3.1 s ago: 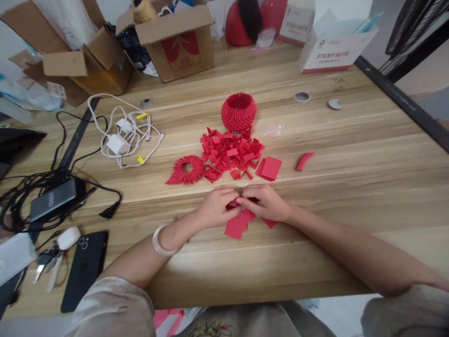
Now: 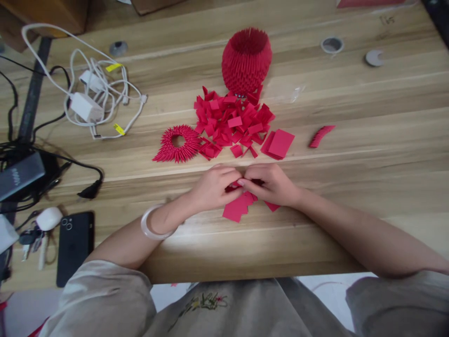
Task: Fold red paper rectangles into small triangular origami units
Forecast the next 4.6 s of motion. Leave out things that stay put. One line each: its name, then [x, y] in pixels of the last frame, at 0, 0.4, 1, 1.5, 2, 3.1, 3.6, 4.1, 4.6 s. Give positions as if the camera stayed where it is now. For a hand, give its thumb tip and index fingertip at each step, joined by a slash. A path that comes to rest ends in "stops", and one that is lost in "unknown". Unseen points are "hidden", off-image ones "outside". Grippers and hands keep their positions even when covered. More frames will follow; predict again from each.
left hand: [243, 186]/[232, 190] [244, 187]/[233, 190] [243, 187]/[232, 190] [243, 187]/[232, 190] [243, 186]/[232, 190] [243, 186]/[233, 190] [243, 186]/[233, 190] [245, 186]/[233, 190] [243, 188]/[242, 187]
right hand: [241, 182]/[257, 190] [240, 182]/[256, 191] [240, 182]/[256, 191] [240, 182]/[256, 190] [240, 182]/[256, 191] [241, 182]/[257, 190] [241, 182]/[257, 190] [241, 183]/[258, 190] [253, 163]/[253, 183]

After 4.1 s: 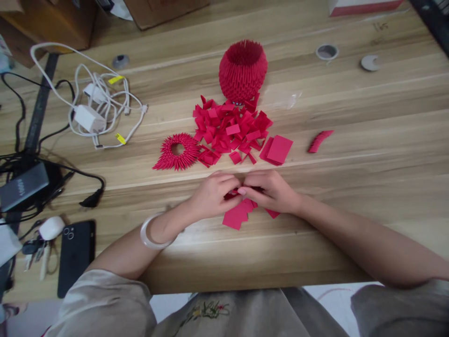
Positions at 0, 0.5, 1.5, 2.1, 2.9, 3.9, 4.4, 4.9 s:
left hand: [244, 194]/[232, 198] [242, 195]/[241, 194] [241, 194]/[231, 197] stops
right hand: [240, 191]/[257, 197] [251, 171]/[252, 190] [240, 189]/[255, 198] [241, 189]/[256, 198] [241, 189]/[256, 197] [241, 189]/[256, 198] [239, 190]/[256, 198] [237, 193]/[253, 198]

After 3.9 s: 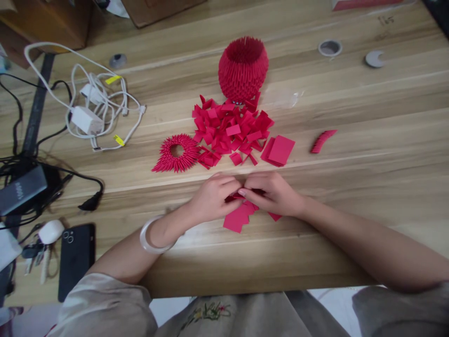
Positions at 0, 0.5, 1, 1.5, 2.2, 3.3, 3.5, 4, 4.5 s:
small folded red paper piece: [236, 195] [235, 194] [235, 194] [236, 192] [239, 189] [241, 184] [241, 186] [238, 186] [237, 186]
left hand: [243, 196]/[232, 201] [242, 196]/[233, 200] [242, 196]/[233, 201] [247, 197]/[231, 201] [246, 193]/[237, 199] [238, 184]/[235, 194] [242, 189]/[236, 196] stops
right hand: [242, 192]/[257, 201] [240, 192]/[257, 200] [238, 196]/[254, 201] [239, 189]/[256, 197] [245, 182]/[260, 194] [243, 189]/[241, 191] [240, 194]/[243, 194] [245, 184]/[246, 194] [239, 196]/[241, 193]

